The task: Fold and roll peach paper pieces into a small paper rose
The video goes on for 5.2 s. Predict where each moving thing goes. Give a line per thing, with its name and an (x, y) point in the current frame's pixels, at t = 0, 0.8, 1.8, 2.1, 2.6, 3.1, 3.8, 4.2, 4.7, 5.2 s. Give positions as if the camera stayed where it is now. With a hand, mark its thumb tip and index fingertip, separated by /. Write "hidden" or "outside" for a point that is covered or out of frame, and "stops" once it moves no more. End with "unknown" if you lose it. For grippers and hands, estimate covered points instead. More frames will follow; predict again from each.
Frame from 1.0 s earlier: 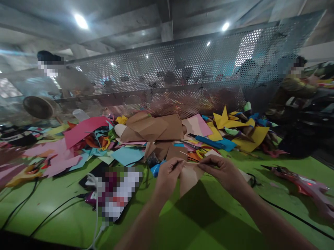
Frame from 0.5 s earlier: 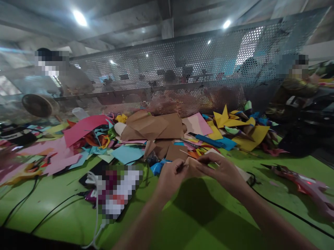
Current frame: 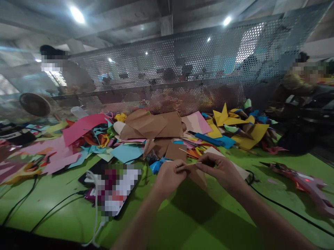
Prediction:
peach folded paper: (195, 174) (189, 163) (193, 166) (196, 175) (195, 176) (185, 165) (184, 165) (183, 167) (195, 164) (184, 165)
left hand: (186, 171)/(187, 172) (188, 162)/(184, 165) (189, 162)/(187, 170) (193, 169)/(189, 178) (192, 172)/(191, 178) (180, 162)/(180, 170) (182, 164)/(176, 173) (181, 164)/(176, 174) (181, 164)/(182, 160) (185, 167)/(184, 168)
right hand: (196, 163)/(199, 165) (195, 162)/(198, 168) (195, 163)/(199, 165) (196, 162)/(201, 168) (197, 161)/(198, 163) (193, 168)/(195, 172) (194, 172)/(195, 168) (193, 171)/(192, 165) (206, 164)/(206, 162) (200, 164)/(196, 160)

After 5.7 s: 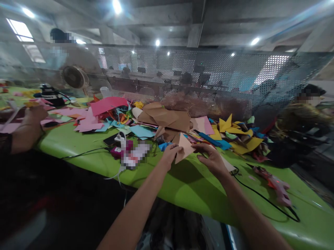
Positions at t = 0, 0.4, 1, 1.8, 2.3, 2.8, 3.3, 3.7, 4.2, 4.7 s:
peach folded paper: (184, 149) (193, 145) (188, 154) (187, 152) (188, 150) (190, 150) (189, 150) (189, 151) (189, 152) (192, 154)
left hand: (185, 147)/(181, 151) (188, 145)/(185, 147) (189, 150)/(188, 152) (194, 154)/(190, 153) (192, 151)/(186, 152) (192, 151)/(187, 152) (192, 150)/(189, 154) (193, 152)/(188, 155) (192, 154)/(186, 156) (191, 152)/(186, 155)
right hand: (196, 155)/(194, 147) (201, 147)/(202, 148) (196, 153)/(193, 148) (196, 153)/(193, 149) (197, 150)/(198, 148) (198, 148)/(196, 152) (197, 148)/(197, 153) (195, 150)/(196, 153) (192, 154)/(193, 154) (193, 152)/(194, 153)

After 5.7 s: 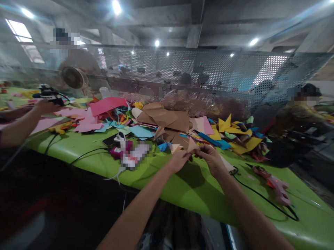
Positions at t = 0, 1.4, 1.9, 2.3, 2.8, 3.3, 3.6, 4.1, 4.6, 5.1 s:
peach folded paper: (192, 147) (200, 148) (198, 148) (197, 147) (197, 145) (195, 143) (203, 141) (207, 141) (196, 147) (193, 150)
left hand: (191, 154)/(191, 162) (192, 155)/(190, 159) (190, 152)/(188, 158) (187, 152)/(186, 156) (189, 152)/(187, 155) (184, 148)/(183, 153) (181, 147)/(182, 151) (176, 148)/(180, 148) (194, 142)/(192, 142) (195, 145)/(190, 142)
right hand: (194, 151)/(197, 151) (199, 147)/(201, 148) (198, 148)/(198, 149) (192, 154)/(193, 154) (197, 148)/(200, 153) (209, 142)/(206, 147) (206, 143)/(205, 147) (210, 141)/(207, 143) (201, 146)/(198, 150) (198, 148)/(196, 152)

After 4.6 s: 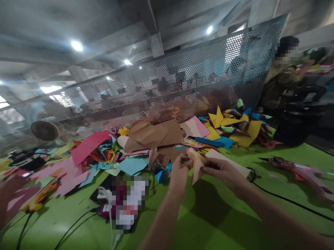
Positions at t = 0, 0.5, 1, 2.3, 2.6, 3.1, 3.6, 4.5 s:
peach folded paper: (197, 166) (195, 173) (198, 164) (199, 167) (199, 167) (199, 166) (197, 161) (172, 154)
left hand: (192, 161)/(190, 160) (194, 165)/(188, 161) (183, 162)/(180, 161) (193, 164)/(189, 163) (196, 168)/(199, 168) (194, 166)/(194, 169) (191, 165)/(192, 173) (166, 159)/(168, 165)
right hand: (201, 168)/(201, 170) (199, 170)/(199, 174) (205, 161)/(205, 160) (202, 165)/(209, 172) (200, 170)/(202, 173) unknown

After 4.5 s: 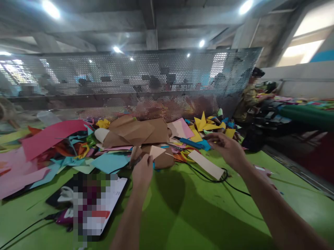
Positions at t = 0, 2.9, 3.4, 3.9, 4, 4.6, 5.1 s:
peach folded paper: (157, 152) (158, 156) (161, 154) (171, 162) (172, 168) (177, 208) (174, 206)
thin wooden stick: hidden hidden hidden (184, 164) (184, 171) (184, 199) (175, 213)
left hand: (150, 157)/(151, 163) (154, 159)/(154, 151) (155, 154)/(156, 156) (156, 159)/(156, 157) (162, 173)/(159, 163) (173, 228)/(176, 218) (166, 229)/(166, 212)

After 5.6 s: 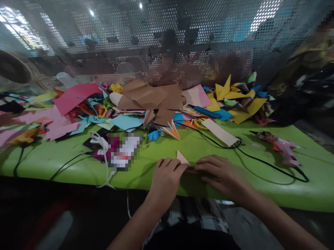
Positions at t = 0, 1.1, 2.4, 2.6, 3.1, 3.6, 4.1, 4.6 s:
left hand: (182, 170)/(188, 166) (186, 170)/(189, 169) (186, 171)/(189, 171) (185, 173)/(191, 169) (188, 178)/(191, 168) (186, 172)/(191, 163) (187, 172)/(191, 162) (178, 176)/(183, 163)
right hand: (202, 173)/(195, 170) (196, 164)/(198, 167) (193, 166)/(194, 169) (194, 165)/(194, 169) (195, 166)/(192, 167) (200, 166)/(191, 160) (200, 175)/(189, 164) (199, 171)/(189, 164)

